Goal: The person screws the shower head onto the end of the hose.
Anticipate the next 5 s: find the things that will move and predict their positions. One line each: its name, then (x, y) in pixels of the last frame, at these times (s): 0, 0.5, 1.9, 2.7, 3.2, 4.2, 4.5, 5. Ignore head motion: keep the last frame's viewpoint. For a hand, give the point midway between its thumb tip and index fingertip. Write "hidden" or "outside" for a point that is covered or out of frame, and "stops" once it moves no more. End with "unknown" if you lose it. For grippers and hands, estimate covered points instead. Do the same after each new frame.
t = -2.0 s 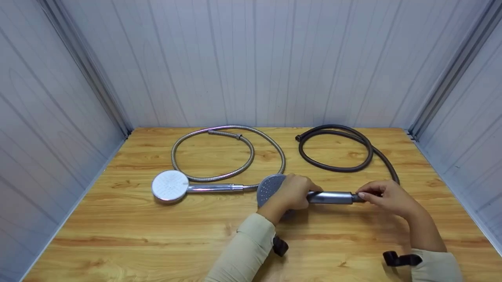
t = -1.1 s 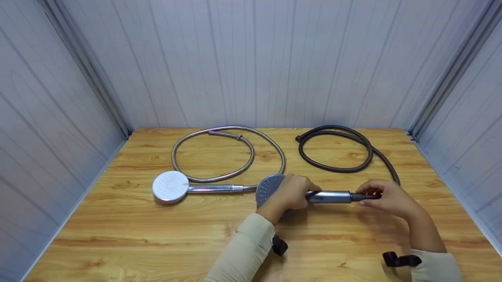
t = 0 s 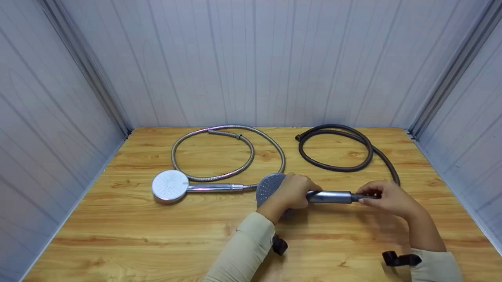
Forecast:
dark gray shower head: (313, 197) (313, 197) (315, 197) (317, 200) (321, 196) (327, 194) (328, 192) (329, 189)
left hand: (311, 193) (311, 193) (311, 193) (313, 196) (318, 193) (326, 195) (328, 193) (328, 189)
right hand: (355, 197) (355, 196) (355, 197) (355, 198) (360, 194) (367, 191) (367, 189) (364, 187)

